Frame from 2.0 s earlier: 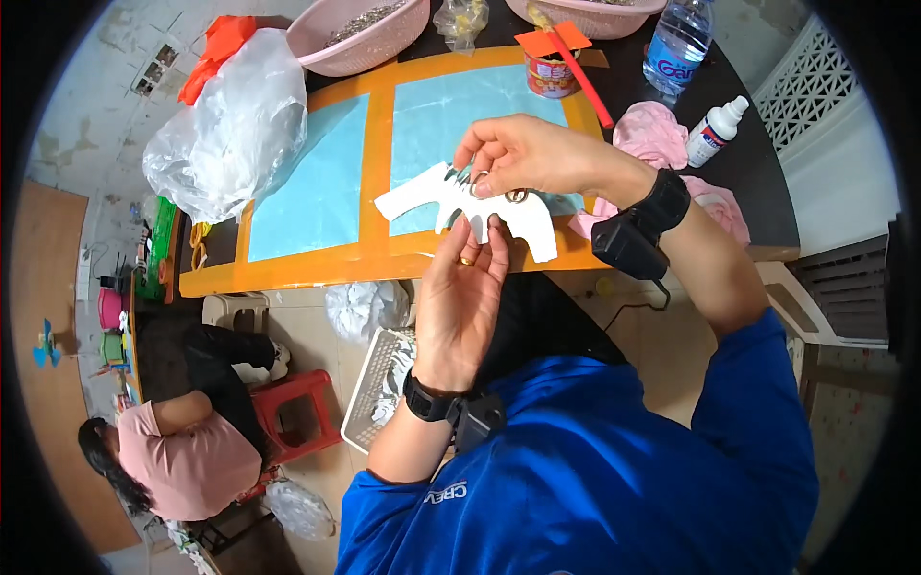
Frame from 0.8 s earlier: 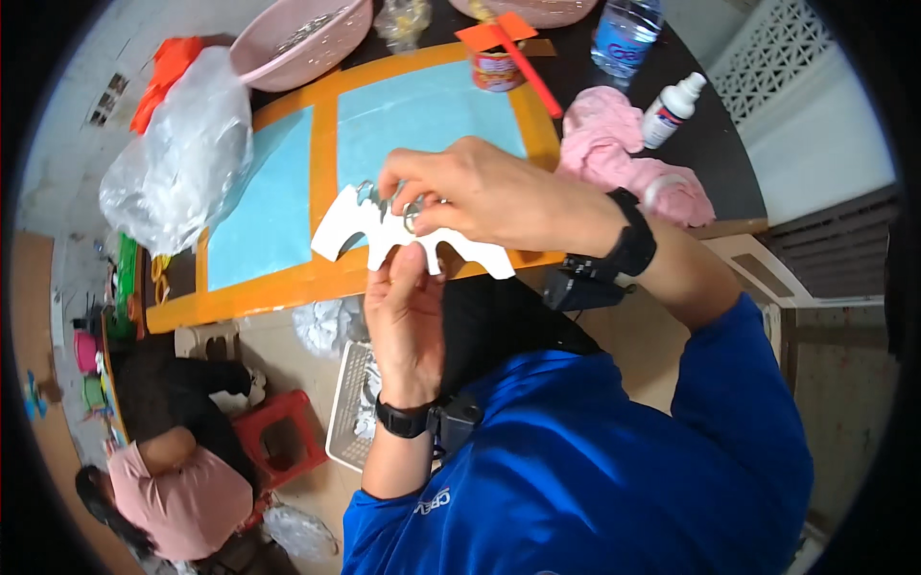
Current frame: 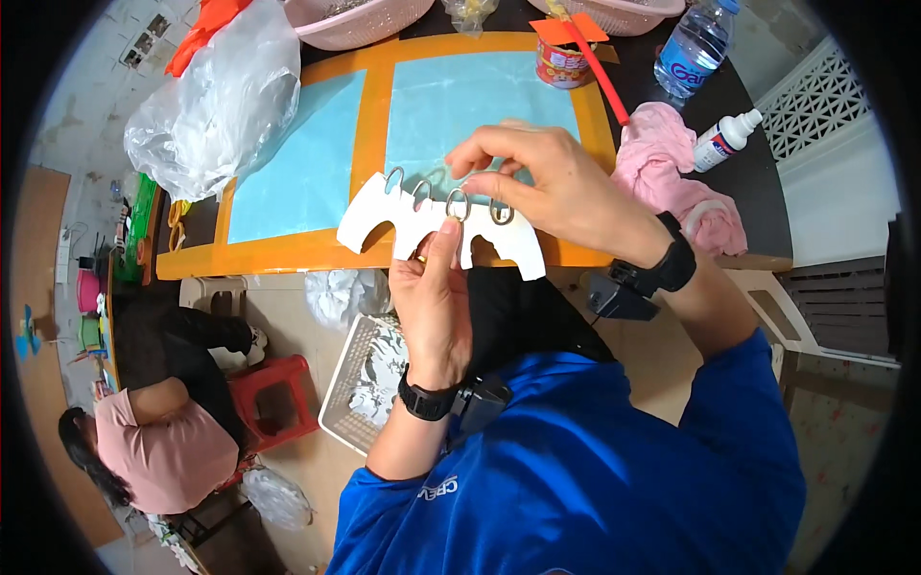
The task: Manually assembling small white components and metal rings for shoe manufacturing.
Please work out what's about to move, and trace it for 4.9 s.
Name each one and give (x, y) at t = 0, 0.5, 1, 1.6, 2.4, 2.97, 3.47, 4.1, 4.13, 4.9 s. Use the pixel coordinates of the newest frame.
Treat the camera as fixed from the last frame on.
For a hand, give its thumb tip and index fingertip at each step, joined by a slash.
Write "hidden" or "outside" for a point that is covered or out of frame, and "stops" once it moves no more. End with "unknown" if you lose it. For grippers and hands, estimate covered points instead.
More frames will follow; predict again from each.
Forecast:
white shoe piece with metal rings: (436, 223) (430, 222) (441, 171) (454, 185) (467, 182) (417, 201) (486, 182) (480, 186) (481, 187) (474, 183)
left hand: (441, 227)/(432, 204) (451, 222)/(427, 198) (480, 190)/(467, 168) (470, 175)/(443, 102) (481, 173)/(446, 102) (489, 174)/(447, 101) (485, 175)/(448, 105) (479, 173)/(457, 115) (479, 173)/(457, 115) (462, 177)/(464, 111)
right hand: (468, 197)/(466, 179) (474, 204)/(479, 193) (477, 153)/(485, 147) (488, 166)/(495, 160) (501, 172)/(499, 166) (505, 167)/(495, 159) (500, 164)/(494, 140) (505, 183)/(500, 173) (505, 184)/(499, 174) (533, 200)/(502, 187)

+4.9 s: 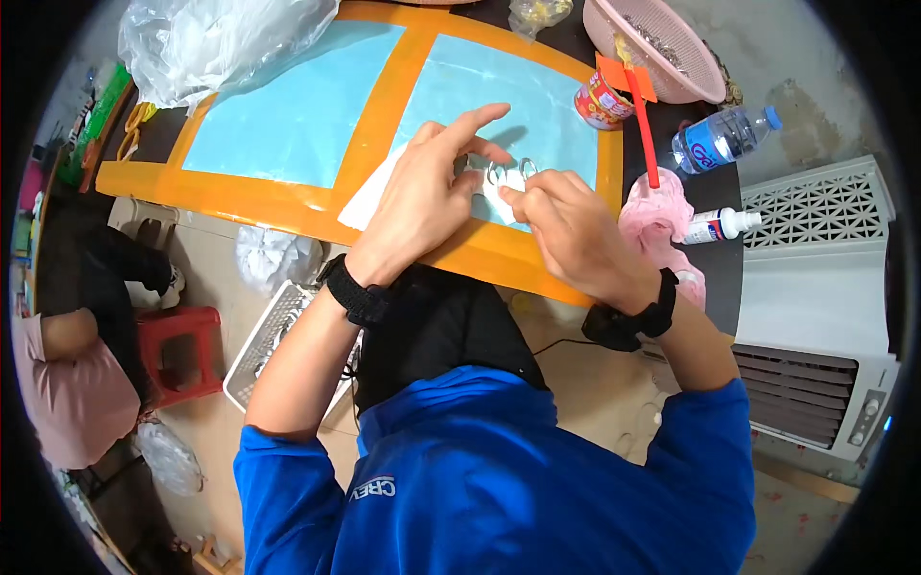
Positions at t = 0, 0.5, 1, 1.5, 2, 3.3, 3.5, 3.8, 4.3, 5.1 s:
left hand: (470, 176)/(500, 111) (468, 180)/(490, 117) (461, 173)/(483, 144) (473, 176)/(490, 157) (476, 181)/(535, 160) (468, 172)/(496, 159) (468, 175)/(491, 166) (470, 179)/(484, 170) (443, 189)/(472, 174) (433, 208)/(469, 179)
right hand: (533, 222)/(513, 202) (528, 225)/(513, 202) (531, 227)/(511, 207) (530, 225)/(511, 208) (537, 226)/(519, 204) (538, 234)/(518, 209) stops

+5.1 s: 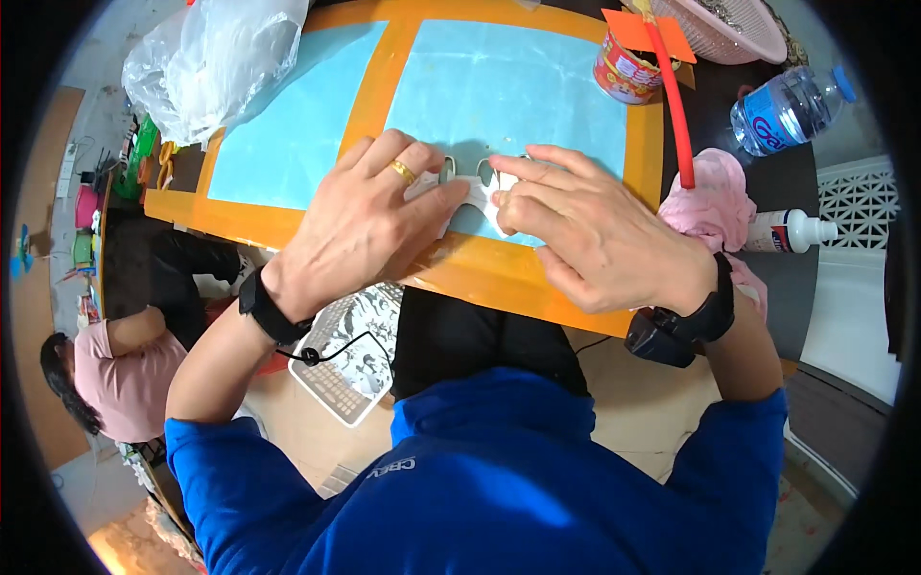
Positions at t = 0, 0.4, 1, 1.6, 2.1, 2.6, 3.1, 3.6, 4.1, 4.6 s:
left hand: (433, 219)/(464, 186) (442, 169)/(437, 154) (478, 186)/(493, 169) (451, 181)/(500, 149) (472, 190)/(491, 175) (461, 190)/(477, 171) (440, 203)/(471, 177) (432, 240)/(458, 198) (433, 223)/(463, 191) (426, 230)/(458, 193)

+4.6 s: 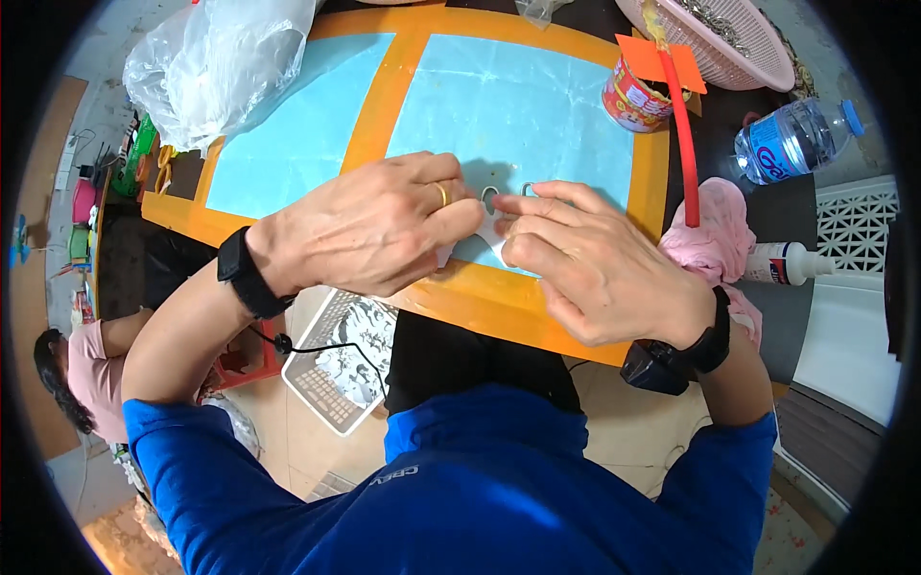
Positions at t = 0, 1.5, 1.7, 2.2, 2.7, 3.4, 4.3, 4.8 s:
white shoe piece with metal rings: (484, 229) (451, 219) (461, 213) stops
left hand: (428, 254)/(461, 218) (479, 259)/(497, 218) (484, 257)/(501, 220) (494, 257)/(505, 222) (501, 264)/(508, 222) (502, 269)/(510, 220) (502, 263)/(509, 221) (497, 269)/(509, 223)
right hand: (552, 278)/(509, 248) (562, 285)/(528, 251) (585, 274)/(552, 248) (535, 203)/(518, 194) (538, 196)/(530, 194) (543, 201)/(531, 191) (550, 206)/(548, 198) (529, 202)/(536, 184)

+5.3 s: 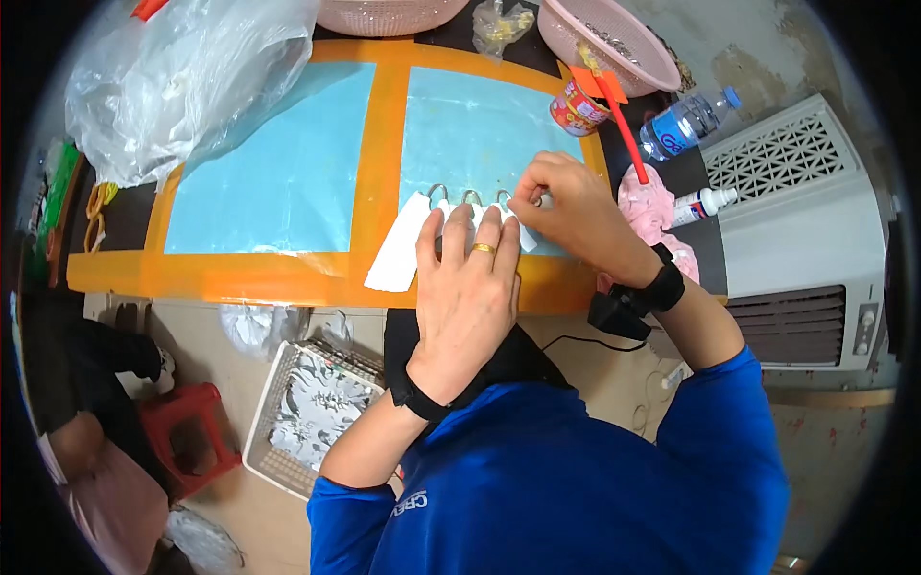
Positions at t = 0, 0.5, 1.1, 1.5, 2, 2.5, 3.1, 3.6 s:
white shoe piece with metal rings: (460, 220) (462, 220) (461, 223) (461, 224) (464, 224) (469, 225) (479, 218) (464, 222)
left hand: (501, 266)/(513, 222) (498, 266)/(508, 223) (497, 271)/(505, 228) (492, 272)/(507, 230) (488, 275)/(508, 228) (474, 260)/(507, 202) (478, 249)/(505, 204) (471, 252)/(508, 198)
right hand: (515, 206)/(529, 202) (515, 208)/(532, 194) (517, 215)/(524, 197) (515, 219)/(524, 208) (515, 218)/(525, 214) (516, 215)/(526, 200) (556, 222)/(557, 199) (523, 220)/(517, 182)

